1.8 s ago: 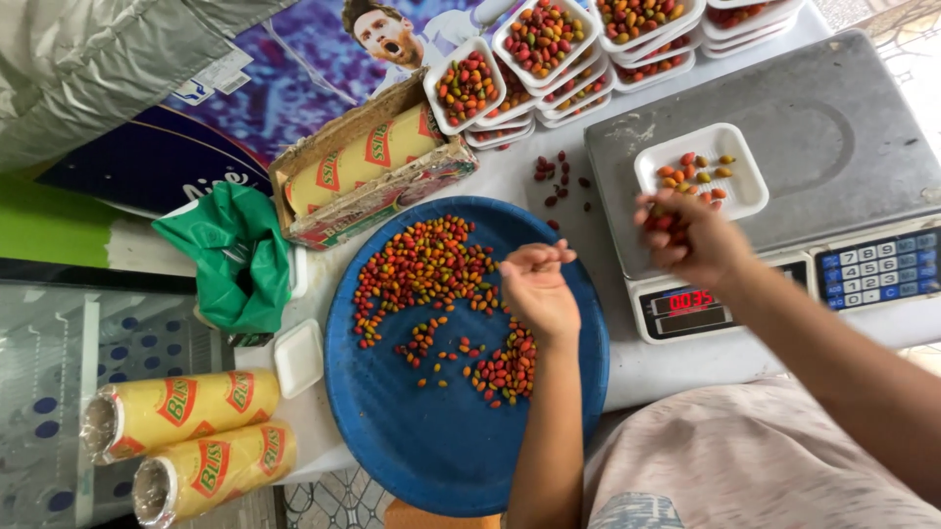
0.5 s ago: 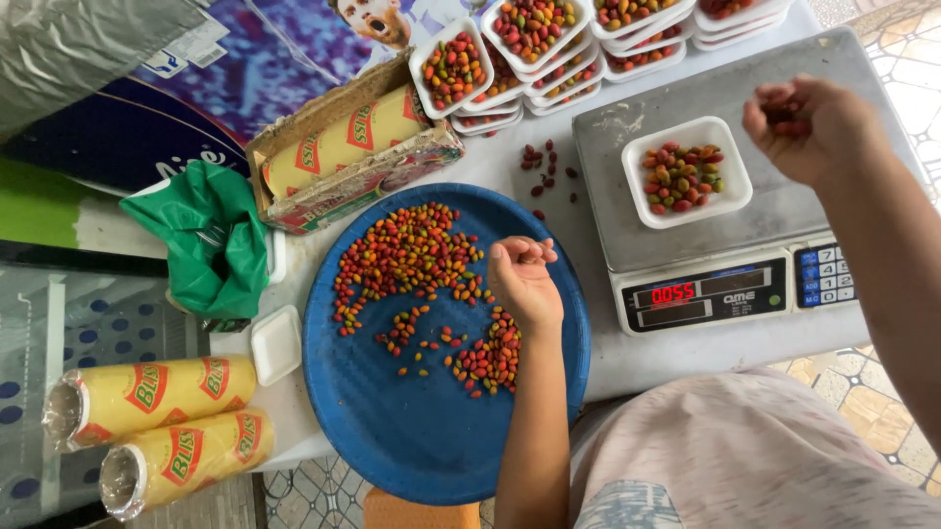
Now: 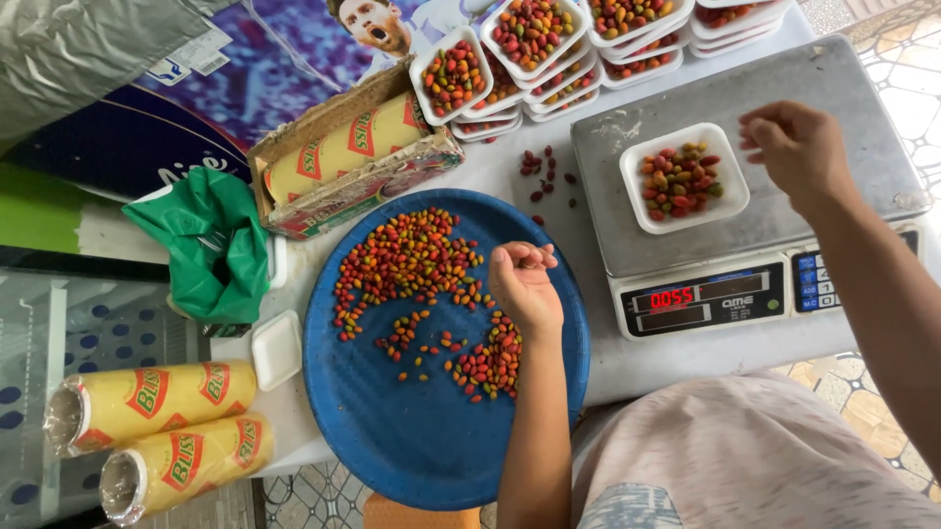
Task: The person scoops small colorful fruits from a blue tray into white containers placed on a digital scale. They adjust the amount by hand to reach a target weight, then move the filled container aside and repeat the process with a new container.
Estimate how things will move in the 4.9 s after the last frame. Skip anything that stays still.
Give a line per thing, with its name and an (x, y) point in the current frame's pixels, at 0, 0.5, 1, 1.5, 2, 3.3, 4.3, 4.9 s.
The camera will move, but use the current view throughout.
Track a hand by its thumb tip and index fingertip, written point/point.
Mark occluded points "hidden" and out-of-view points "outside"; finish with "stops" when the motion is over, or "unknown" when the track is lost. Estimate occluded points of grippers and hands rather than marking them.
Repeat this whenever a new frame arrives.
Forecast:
handful of small orange and red fruits: hidden hidden hidden hidden hidden (533, 314) (547, 301) (567, 300)
left hand: (498, 252)/(529, 256) (510, 249)/(538, 256) (503, 254)/(531, 261) (479, 261)/(508, 269) (450, 285)/(470, 295) (465, 313)/(478, 312) (480, 301)/(488, 324) (549, 297)/(549, 286)
right hand: (756, 124)/(743, 124) (734, 186)/(732, 187) (726, 186)/(726, 185) (779, 118)/(791, 133) (710, 147)/(714, 149) (525, 290)/(507, 302) (544, 275)/(518, 283) (556, 276)/(530, 271)

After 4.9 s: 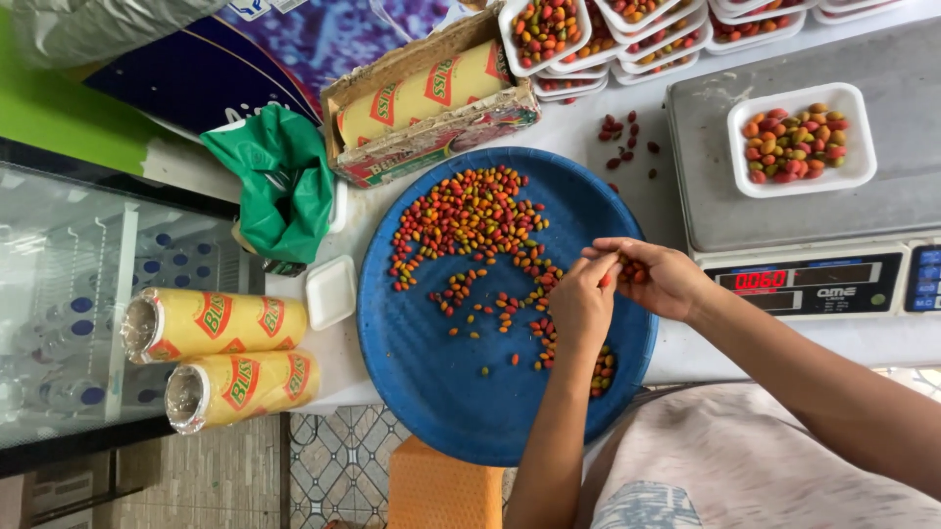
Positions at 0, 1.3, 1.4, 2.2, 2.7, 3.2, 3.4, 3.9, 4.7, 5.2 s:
handful of small orange and red fruits: (632, 272) (600, 269) (600, 270) (616, 252) (638, 246) (798, 143) (807, 141) (776, 154) stops
handful of small red fruits: hidden (554, 269) (552, 269) (561, 265) (568, 262) (618, 242) (620, 246) (606, 254) (588, 253) hidden
left hand: (617, 265)/(617, 255) (569, 253)/(572, 257) (570, 252)/(575, 258) (551, 258)/(561, 279) (555, 228)/(580, 231) (616, 214)/(630, 225) (614, 215)/(629, 227) (598, 224)/(614, 234) (579, 222)/(593, 232) (654, 185)/(666, 205)
right hand: (626, 245)/(596, 238) (587, 258)/(578, 246) (588, 257)/(579, 247) (622, 217)/(584, 232) (650, 238)/(608, 222) (807, 114)/(776, 121) (833, 97)/(790, 107) (817, 117)/(806, 106) (839, 104)/(832, 95) (861, 119)/(843, 119)

